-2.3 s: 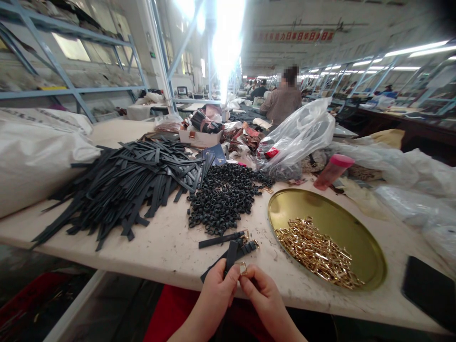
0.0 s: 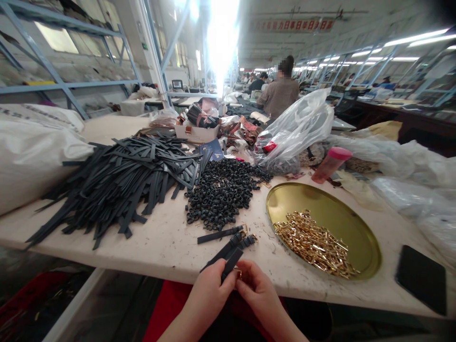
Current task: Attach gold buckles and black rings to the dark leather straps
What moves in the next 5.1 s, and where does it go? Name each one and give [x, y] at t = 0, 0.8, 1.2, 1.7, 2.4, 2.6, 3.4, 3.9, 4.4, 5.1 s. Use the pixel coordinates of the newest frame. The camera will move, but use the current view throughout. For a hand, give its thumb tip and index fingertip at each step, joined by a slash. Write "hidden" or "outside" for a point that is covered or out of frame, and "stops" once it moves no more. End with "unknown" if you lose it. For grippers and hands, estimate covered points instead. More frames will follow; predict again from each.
dark leather strap: [231, 264] [237, 267] [237, 271] [238, 275] [232, 251] [227, 242] [228, 265] [231, 274] [227, 268] [235, 275]
gold buckle: [238, 272] [239, 262] [234, 275] [235, 280] hidden hidden hidden [229, 270] [235, 263] [252, 269]
small black ring: hidden hidden hidden hidden hidden [245, 204] [236, 259] [237, 273] [232, 269] [235, 275]
left hand: [235, 270]/[236, 277] [238, 276]/[241, 273] [236, 279]/[232, 286] [237, 286]/[233, 291] [232, 253]/[232, 253] [226, 243]/[226, 251] [233, 263]/[234, 275] [232, 275]/[231, 266] [232, 269]/[230, 271] [238, 281]/[244, 278]
right hand: [234, 280]/[234, 265] [241, 263]/[242, 263] [243, 267]/[239, 279] [240, 273]/[239, 283] [243, 225]/[241, 237] [245, 205]/[244, 207] [236, 258]/[234, 260] [248, 260]/[237, 275] [237, 266]/[241, 270] [240, 271]/[239, 273]

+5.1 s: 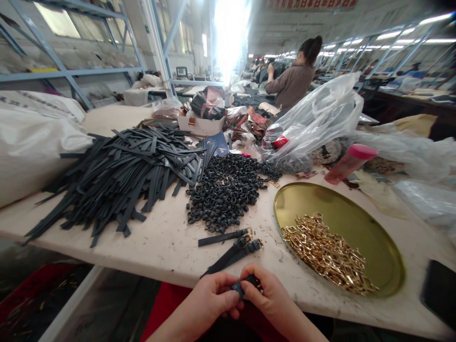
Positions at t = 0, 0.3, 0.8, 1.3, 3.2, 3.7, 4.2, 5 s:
dark leather strap: [237, 290] [244, 312] [246, 325] [244, 319] hidden hidden hidden hidden
gold buckle: [256, 283] [264, 303] hidden hidden hidden hidden hidden hidden
small black ring: [238, 289] [243, 312] [245, 324] [244, 318] hidden hidden hidden hidden
dark leather strap: hidden hidden hidden hidden hidden hidden [214, 233] [228, 271]
left hand: [242, 299]/[248, 294] [246, 326]/[256, 311] [245, 339]/outside [243, 328]/outside unknown
right hand: [243, 284]/[242, 286] [250, 306]/[248, 313] [255, 324]/[251, 326] [255, 322]/[249, 322] unknown

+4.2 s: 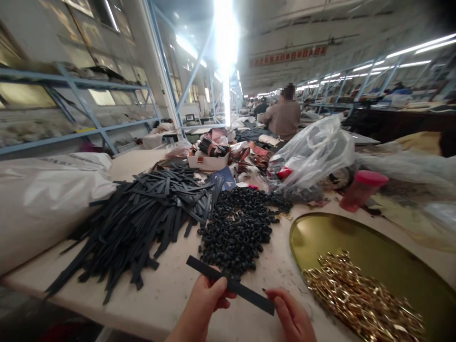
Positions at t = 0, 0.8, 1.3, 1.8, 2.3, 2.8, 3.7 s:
dark leather strap: [231, 285] [252, 339] [233, 308] outside outside outside [255, 331]
small black ring: hidden hidden [254, 266] [270, 288] [274, 310] [271, 307] [267, 310]
right hand: [276, 302]/[266, 301] [267, 301]/[264, 306] [255, 268]/[250, 262] [272, 289]/[265, 285] [270, 314]/[279, 320] [273, 307]/[269, 298] [271, 305]/[267, 300]

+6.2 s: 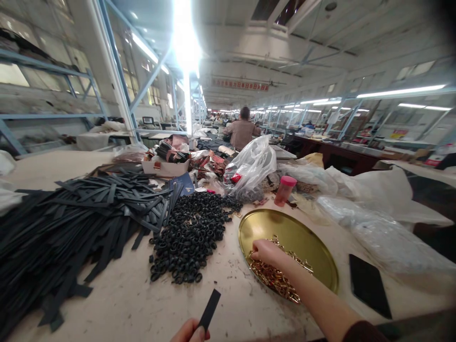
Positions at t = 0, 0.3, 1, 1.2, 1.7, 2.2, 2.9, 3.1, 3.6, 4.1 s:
dark leather strap: hidden [215, 305] [206, 301] [206, 301] [204, 305] [207, 318] [209, 321] [209, 325] [205, 327] hidden
gold buckle: [251, 254] [238, 262] [213, 284] [211, 284] [204, 304] [203, 326] [204, 330] [203, 331] [197, 329] hidden
right hand: [250, 248]/[253, 248] [238, 260]/[238, 269] [217, 281]/[215, 280] [216, 278]/[215, 282] [204, 305]/[204, 307] [209, 312]/[206, 325] [204, 340]/[206, 325] [207, 336]/[210, 334] [205, 327]/[209, 336] [213, 248]/[214, 250]

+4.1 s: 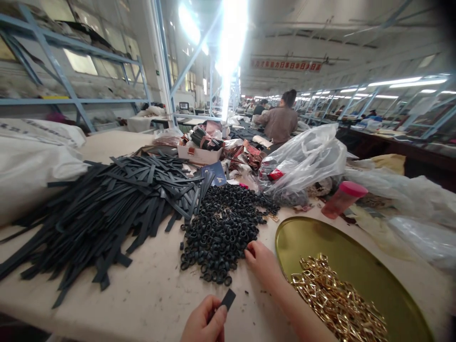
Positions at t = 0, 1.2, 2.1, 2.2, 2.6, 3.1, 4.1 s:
gold buckle: hidden hidden hidden hidden [258, 339] outside outside
small black ring: [247, 250] outside outside outside outside outside outside
right hand: [246, 251]/[247, 254] outside outside outside [245, 340]/outside outside outside

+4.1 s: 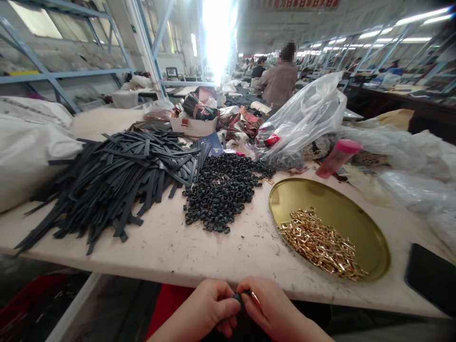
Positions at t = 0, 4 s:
right hand: [244, 297]/[237, 300] [270, 184]/[269, 182]

